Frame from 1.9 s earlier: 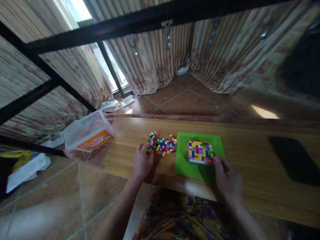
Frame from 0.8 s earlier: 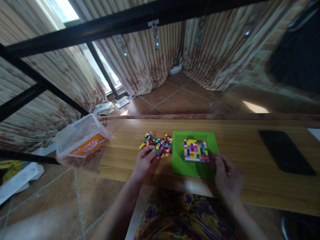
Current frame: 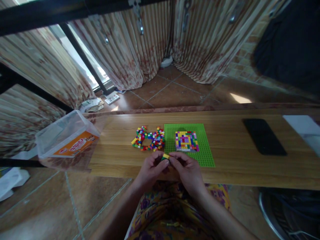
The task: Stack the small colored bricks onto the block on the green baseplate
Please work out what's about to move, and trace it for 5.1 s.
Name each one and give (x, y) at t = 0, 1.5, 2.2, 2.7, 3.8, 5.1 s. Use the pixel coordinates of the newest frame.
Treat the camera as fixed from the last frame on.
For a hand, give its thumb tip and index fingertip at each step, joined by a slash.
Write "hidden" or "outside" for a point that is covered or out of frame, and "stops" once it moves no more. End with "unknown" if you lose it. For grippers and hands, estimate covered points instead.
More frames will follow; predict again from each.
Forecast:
long yellow brick: (166, 156) (157, 151) hidden hidden (161, 153) (161, 153)
small black brick: hidden hidden hidden (157, 151) (201, 149) (194, 146)
left hand: (170, 161)/(168, 161) (152, 151)/(152, 151) (157, 153)/(158, 152) (159, 154)/(158, 156) (161, 154)/(160, 157) (162, 153)/(161, 157)
right hand: (170, 157)/(169, 156) (160, 152)/(156, 148) (157, 156)/(152, 154) (159, 153)/(157, 151) (204, 153)/(199, 151) (197, 147)/(194, 146)

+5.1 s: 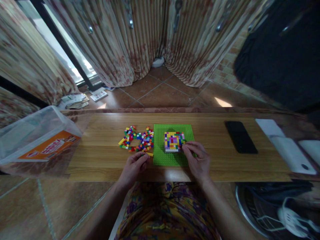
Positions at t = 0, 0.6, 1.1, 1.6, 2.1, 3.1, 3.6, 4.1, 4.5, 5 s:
small dark brick: hidden hidden hidden hidden hidden (162, 163) (162, 163) (192, 149) (184, 149) (182, 149)
left hand: (151, 155)/(149, 159) (151, 155)/(149, 158) (150, 155)/(149, 159) (151, 156)/(149, 159) (153, 158)/(152, 161) (162, 164)/(157, 174) (164, 165)/(160, 173) (162, 161)/(163, 160) stops
right hand: (185, 148)/(182, 147) (183, 148)/(180, 146) (184, 151)/(181, 150) (182, 149)/(181, 150) (187, 148)/(185, 149) (165, 167)/(160, 162) (165, 166)/(161, 163) (194, 150)/(191, 149) (187, 151)/(184, 150) (185, 151)/(182, 150)

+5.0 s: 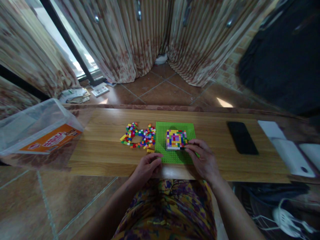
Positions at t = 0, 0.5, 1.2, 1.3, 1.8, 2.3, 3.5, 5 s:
green baseplate with multicolored block: (176, 142) (176, 142) (176, 142) (175, 142) (196, 144) (184, 144) (175, 148) (175, 148)
small green brick: hidden hidden hidden hidden hidden (147, 154) (157, 151) (166, 133)
left hand: (163, 159)/(163, 157) (163, 159)/(164, 158) (159, 157)/(158, 150) (156, 155)/(154, 148) (151, 152)/(152, 150) (149, 153)/(150, 148) (159, 152)/(159, 157) (153, 149)/(153, 156)
right hand: (187, 149)/(184, 148) (185, 148)/(187, 148) (179, 150)/(182, 131) (175, 151)/(171, 131) (189, 143)/(199, 130) (182, 142)/(193, 133) (159, 153)/(153, 152) (168, 133)/(168, 136)

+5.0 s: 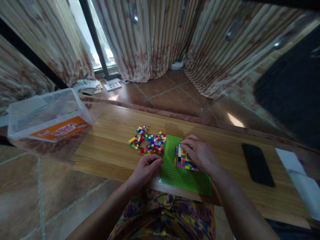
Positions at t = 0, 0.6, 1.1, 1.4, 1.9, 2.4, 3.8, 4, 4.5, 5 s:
small green brick: hidden hidden hidden hidden (162, 163) (186, 153) (183, 144) stops
left hand: (164, 160)/(161, 166) (164, 160)/(161, 166) (164, 160)/(163, 165) (164, 159)/(162, 165) (163, 162)/(161, 168) (171, 151)/(173, 151) (179, 144)/(183, 144) (178, 145)/(183, 145) (178, 145)/(182, 143) (163, 156)/(164, 153)
right hand: (181, 144)/(179, 148) (180, 144)/(179, 148) (183, 145)/(181, 144) (184, 154)/(179, 153) (164, 164)/(160, 162) (189, 154)/(185, 151) (183, 145)/(180, 146) (183, 145)/(180, 147) (183, 145)/(180, 145) (189, 163)/(184, 160)

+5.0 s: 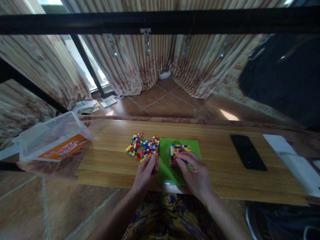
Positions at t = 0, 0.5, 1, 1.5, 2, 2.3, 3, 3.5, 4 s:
small pink brick: hidden (162, 169) (166, 164) (168, 162) (169, 163) (170, 164) (180, 145) (176, 145) (176, 145)
left hand: (155, 157)/(158, 155) (151, 152)/(166, 155) (170, 167)/(168, 166) (171, 166)/(168, 164) (171, 165)/(169, 165) (172, 168)/(171, 167) (164, 165)/(163, 168) stops
right hand: (178, 159)/(175, 157) (162, 173)/(158, 166) (169, 167)/(164, 165) (171, 165)/(169, 166) (172, 166)/(168, 168) (173, 166)/(170, 169) (182, 145)/(180, 145) (177, 145)/(176, 145) (177, 145)/(175, 146)

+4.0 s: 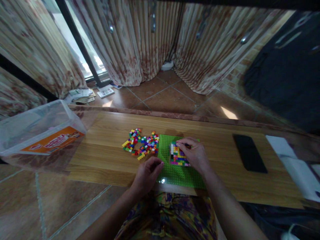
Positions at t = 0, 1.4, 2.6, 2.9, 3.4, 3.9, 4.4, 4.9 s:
small purple brick: hidden (159, 163) (182, 145) (180, 144) (178, 143) (177, 143) (178, 143) hidden
left hand: (163, 166)/(163, 168) (161, 168)/(161, 166) (161, 166)/(160, 167) (161, 166)/(161, 167) (160, 166)/(162, 166) (161, 167)/(162, 166) (160, 165)/(160, 165) (159, 164)/(159, 162)
right hand: (177, 143)/(175, 145) (160, 163)/(158, 165) (184, 146)/(182, 145) (182, 144)/(179, 144) (179, 143)/(177, 145) (178, 143)/(176, 146) (180, 145)/(177, 143) (168, 161)/(164, 158)

